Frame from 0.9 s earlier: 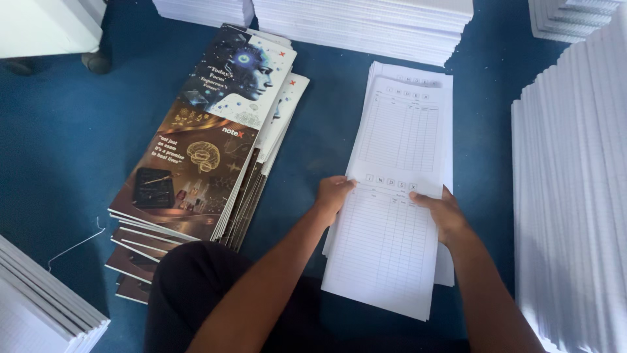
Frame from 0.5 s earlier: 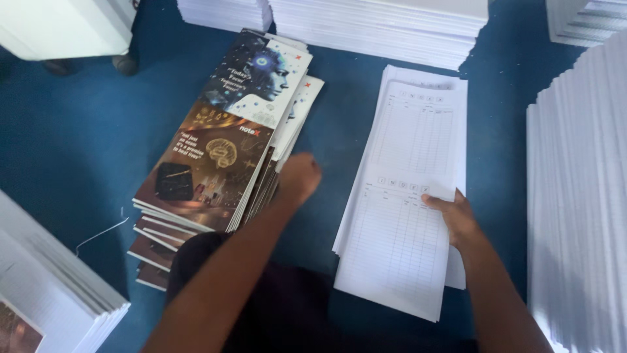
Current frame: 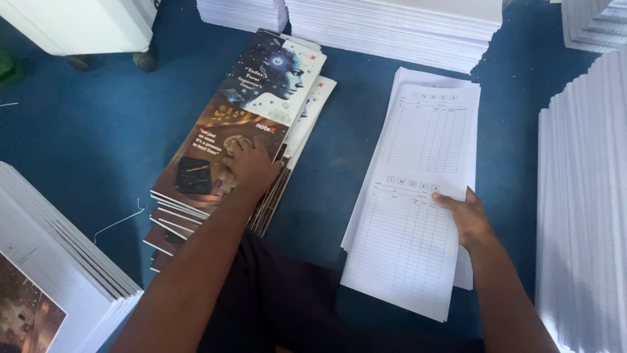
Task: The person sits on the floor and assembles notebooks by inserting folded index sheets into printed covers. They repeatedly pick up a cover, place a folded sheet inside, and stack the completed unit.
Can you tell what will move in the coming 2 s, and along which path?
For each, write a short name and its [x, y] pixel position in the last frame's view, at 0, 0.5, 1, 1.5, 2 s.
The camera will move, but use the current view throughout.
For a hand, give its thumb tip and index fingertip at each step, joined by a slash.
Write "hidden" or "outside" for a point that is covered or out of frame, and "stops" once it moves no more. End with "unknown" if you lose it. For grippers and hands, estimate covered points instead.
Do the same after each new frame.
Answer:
folded white index sheets: [414, 193] [412, 192] [413, 194] [416, 191] [458, 181]
printed notebook cover: [244, 120] [252, 120] [255, 116] [261, 112] [326, 129]
left hand: [282, 164]/[254, 137] [284, 160]/[267, 144] [284, 153]/[281, 136] [282, 157]/[280, 116] [345, 180]/[334, 123]
right hand: [434, 197]/[443, 186] [432, 196]/[441, 187] [432, 196]/[442, 187] [436, 195]/[445, 183] [482, 188]/[498, 173]

